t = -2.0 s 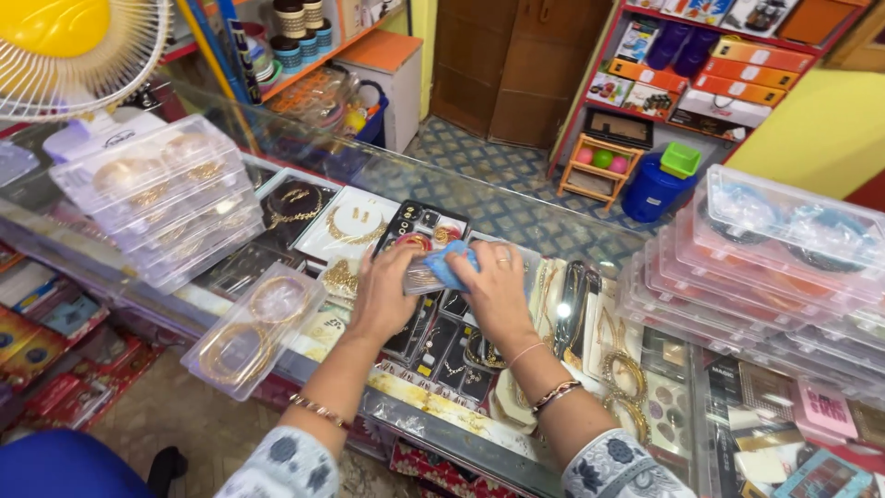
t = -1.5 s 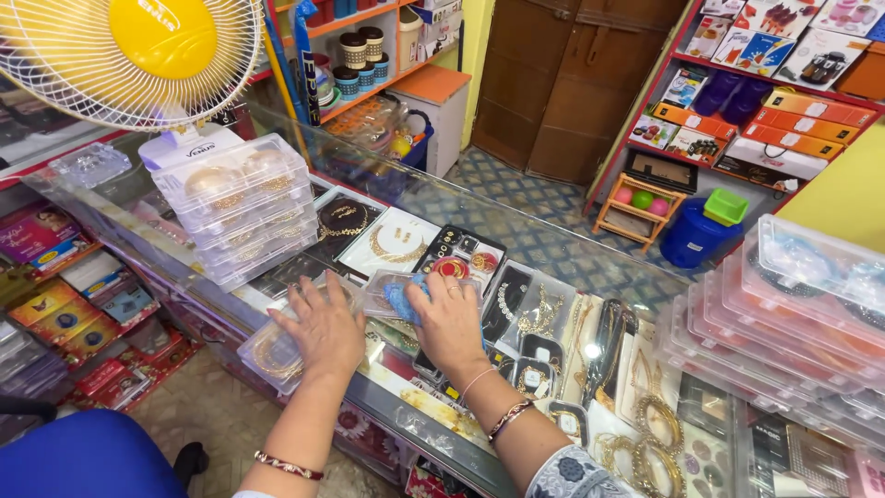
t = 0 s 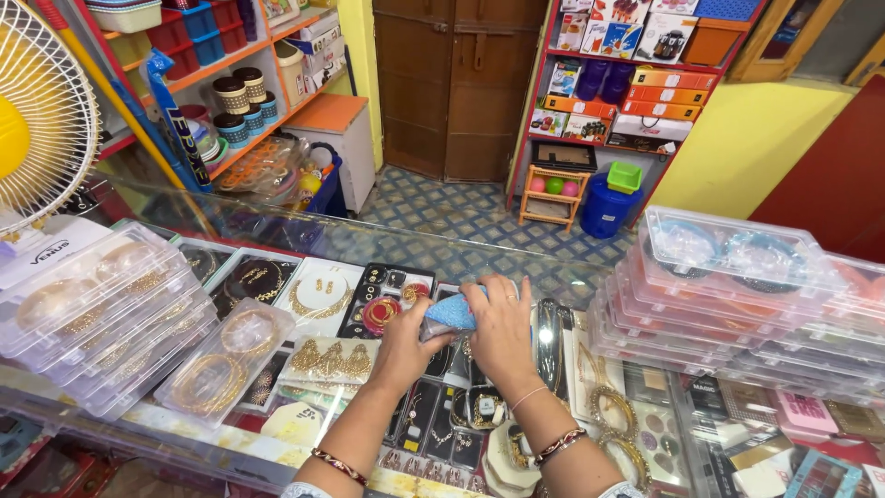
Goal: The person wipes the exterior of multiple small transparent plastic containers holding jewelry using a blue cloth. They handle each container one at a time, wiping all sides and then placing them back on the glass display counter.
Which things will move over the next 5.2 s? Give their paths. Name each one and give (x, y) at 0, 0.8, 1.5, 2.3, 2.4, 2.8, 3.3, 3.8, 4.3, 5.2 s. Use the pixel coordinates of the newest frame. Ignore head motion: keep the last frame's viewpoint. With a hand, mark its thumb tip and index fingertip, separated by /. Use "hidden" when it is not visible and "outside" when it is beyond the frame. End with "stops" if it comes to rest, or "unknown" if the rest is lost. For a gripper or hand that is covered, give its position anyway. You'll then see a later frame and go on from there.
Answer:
blue cloth: (452, 313) (491, 338) (424, 328) (426, 319) (452, 321) (492, 320) (506, 344) (526, 305) (511, 297) (525, 288)
clear plastic box of silvery bangles: (449, 318) (456, 324) (473, 309) (467, 302) (451, 309) (452, 313) (469, 312) (499, 291) (493, 298) (503, 294)
left hand: (454, 338)/(440, 305) (457, 364)/(435, 293) (428, 336)/(399, 268) (432, 331)/(409, 268) (442, 346)/(405, 275) (456, 347)/(422, 280) (459, 353)/(430, 286) (511, 323)/(489, 276) (503, 312)/(500, 284) (513, 319)/(508, 291)
right hand: (479, 321)/(463, 287) (497, 309)/(490, 289) (428, 302)/(429, 280) (425, 298)/(431, 277) (454, 295)/(465, 277) (495, 289)/(515, 280) (507, 308)/(524, 307) (524, 272)/(529, 271) (516, 275)/(512, 256) (535, 283)/(527, 261)

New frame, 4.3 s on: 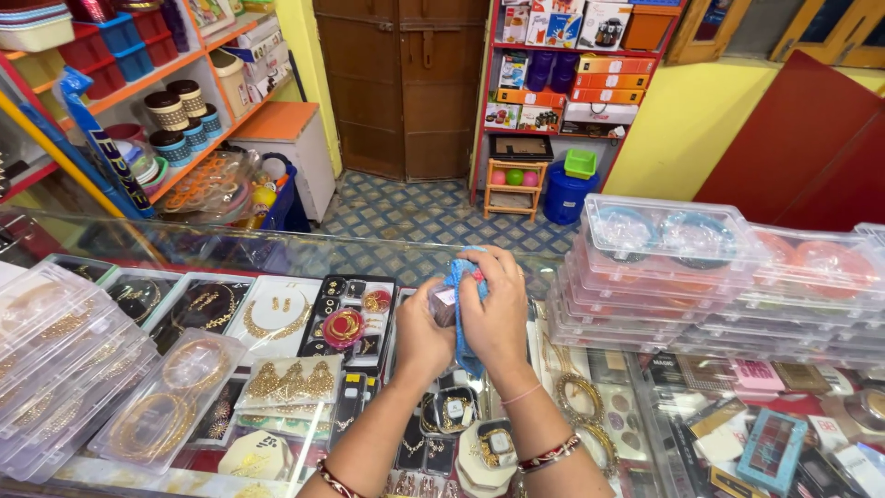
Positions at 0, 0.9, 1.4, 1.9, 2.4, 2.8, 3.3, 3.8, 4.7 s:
blue cloth: (463, 297) (478, 285) (450, 335) (473, 311) (452, 304) (429, 304) (482, 340) (482, 345) (391, 329)
clear plastic box of silvery bangles: (448, 299) (458, 293) (398, 304) (421, 315) (430, 303) (417, 307) (408, 340) (416, 342) (426, 335)
left hand: (461, 312)/(455, 283) (471, 317)/(463, 290) (414, 311)/(386, 284) (417, 355)/(400, 303) (449, 328)/(430, 304) (441, 316)/(431, 295) (431, 349)/(456, 313) (452, 387)/(440, 309) (378, 360)/(363, 303)
right hand: (466, 274)/(461, 255) (488, 279)/(477, 258) (444, 306)/(459, 294) (447, 289)/(455, 255) (453, 290)/(447, 262) (430, 280)/(433, 255) (482, 294)/(483, 290) (492, 305)/(499, 286) (373, 327)/(385, 293)

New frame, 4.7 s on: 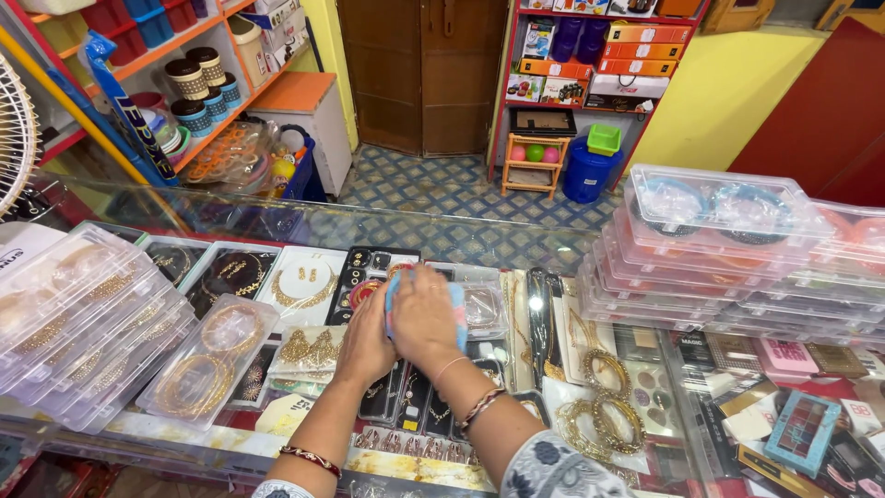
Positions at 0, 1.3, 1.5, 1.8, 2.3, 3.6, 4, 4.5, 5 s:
blue cloth: (415, 304) (468, 386) (423, 314) (415, 325) (425, 279) (527, 363) (544, 371) (534, 371) (522, 363)
clear plastic box of silvery bangles: (449, 310) (432, 320) (429, 325) (424, 323) (429, 324) (468, 306) (501, 288) (523, 289) (525, 290)
left hand: (403, 334)/(387, 278) (414, 321)/(399, 302) (408, 327)/(402, 308) (406, 325)/(402, 308) (406, 320)/(400, 301) (442, 339)/(464, 277) (478, 318)/(509, 263) (491, 318)/(529, 268) (495, 322)/(510, 262)
right hand: (398, 302)/(409, 268) (459, 326)/(469, 339) (429, 308)/(434, 285) (417, 302)/(419, 268) (433, 267)/(446, 266) (538, 349)/(536, 324) (545, 359)/(543, 299) (542, 352)/(559, 303) (525, 355)/(532, 323)

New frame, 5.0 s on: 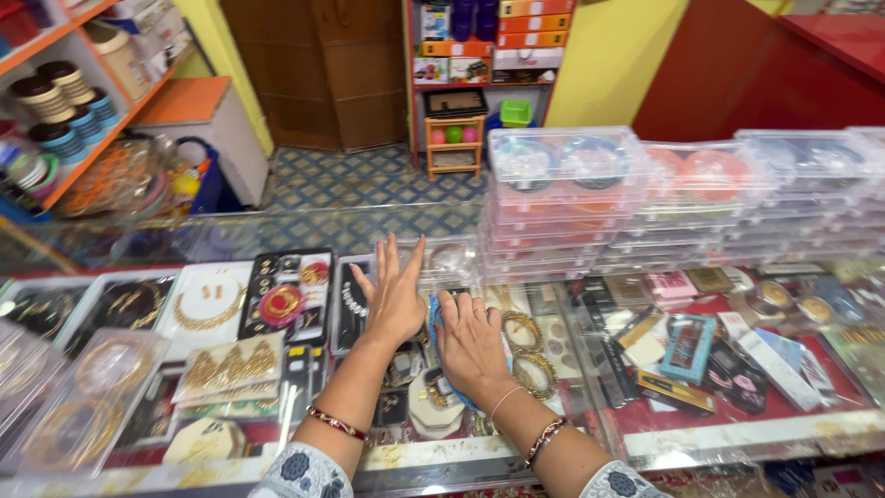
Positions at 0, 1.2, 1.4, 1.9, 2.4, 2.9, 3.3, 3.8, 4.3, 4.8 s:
blue cloth: (438, 332) (326, 360) (334, 325) (318, 329) (319, 319) (327, 301) (287, 344) (307, 333) (333, 291) (322, 302)
clear plastic box of thin gold bangles: (90, 401) (222, 337) (274, 321) (291, 364) (309, 345) (303, 338) (322, 320) (318, 321) stops
left hand: (413, 298)/(419, 237) (270, 359)/(238, 311) (306, 333)/(285, 305) (298, 312)/(320, 316) (355, 381)/(274, 310) (335, 374)/(252, 301) (324, 354)/(252, 298) (321, 352)/(256, 296) (334, 378)/(274, 300) (323, 363)/(293, 324)
right hand: (440, 324)/(443, 293) (329, 332)/(314, 325) (346, 288)/(338, 282) (317, 293)/(309, 283) (308, 294)/(317, 278) (329, 312)/(321, 282) (295, 353)/(283, 321) (283, 362)/(275, 322) (323, 293)/(333, 281) (285, 312)/(295, 309)

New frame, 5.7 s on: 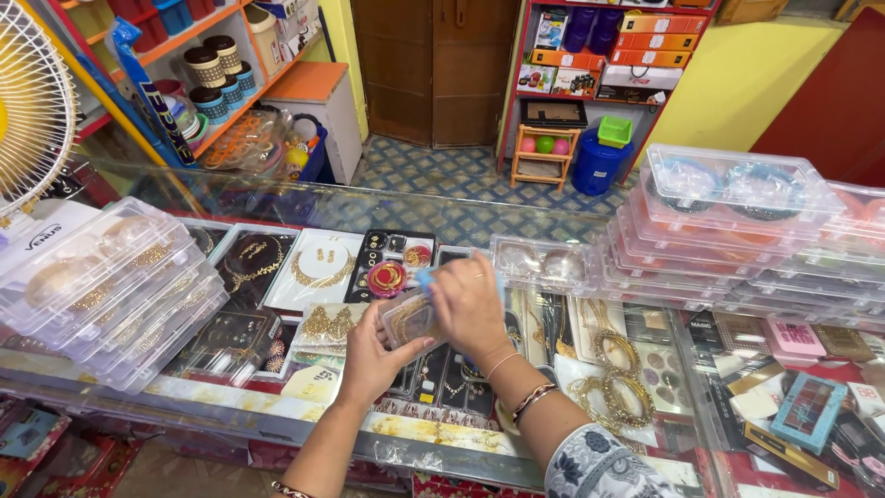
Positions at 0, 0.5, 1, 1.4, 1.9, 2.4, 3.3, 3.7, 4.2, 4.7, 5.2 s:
blue cloth: (430, 282) (398, 302) (400, 305) (466, 325) (468, 330) (395, 322) (454, 336) (468, 347) (425, 343) (436, 360) (485, 360)
clear plastic box of thin gold bangles: (426, 313) (440, 306) (448, 307) (432, 311) (422, 322) (437, 310) (417, 319) (425, 313) (410, 305) (441, 293) (413, 267)
left hand: (428, 341)/(406, 307) (420, 343)/(403, 320) (412, 339)/(402, 317) (422, 334)/(405, 305) (415, 346)/(400, 297) (419, 352)/(343, 274) (420, 354)/(342, 274) (417, 353)/(344, 278) (424, 330)/(324, 279) (373, 296)/(360, 262) (411, 284)/(294, 235)
right hand: (431, 285)/(432, 277) (401, 314)/(402, 300) (393, 322)/(392, 302) (464, 278)/(468, 274) (461, 268)/(469, 275) (396, 313)/(397, 308) (455, 289)/(466, 280) (477, 301)/(482, 299) (425, 293)/(428, 272) (413, 318)/(439, 298) (472, 317)/(475, 281)

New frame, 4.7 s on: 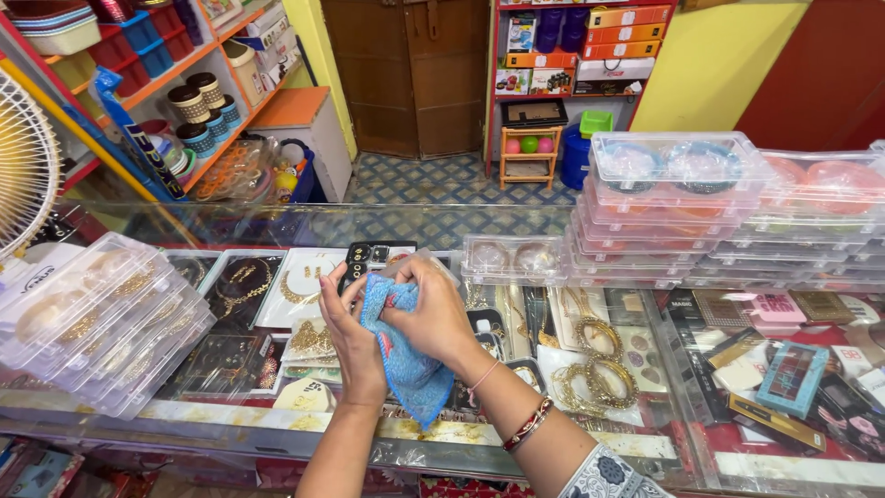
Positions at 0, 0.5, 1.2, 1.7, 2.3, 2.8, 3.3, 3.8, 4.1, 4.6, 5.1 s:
blue cloth: (408, 349) (460, 346) (441, 313) (462, 327) (485, 336) (488, 339) (484, 334) (456, 331) (369, 340) (188, 344) (165, 346)
clear plastic box of thin gold bangles: (401, 284) (370, 261) (400, 248) (428, 235) (497, 242) (509, 239) (511, 239) (507, 232) stops
clear plastic box of ornate gold bangles: (80, 290) (80, 290) (80, 290) (80, 290) (80, 290) (80, 290) (80, 290) (80, 290) (80, 290) (80, 290) (61, 291)
left hand: (344, 294)/(330, 264) (378, 279)/(261, 243) (409, 250)/(384, 193) (381, 214)/(369, 200) (444, 235)/(441, 219) (455, 242)/(450, 224) (460, 240)/(456, 224) (436, 229)/(424, 215) (323, 262)/(314, 242) (68, 305)/outside (71, 310)/(1, 317)
right hand: (384, 311)/(406, 290) (444, 307)/(444, 272) (433, 289)/(434, 248) (482, 289)/(509, 241) (502, 292)/(556, 264) (506, 295)/(568, 266) (497, 295)/(546, 275) (468, 288)/(483, 267) (373, 285)/(374, 277) (161, 291)/(170, 236) (124, 299)/(131, 228)

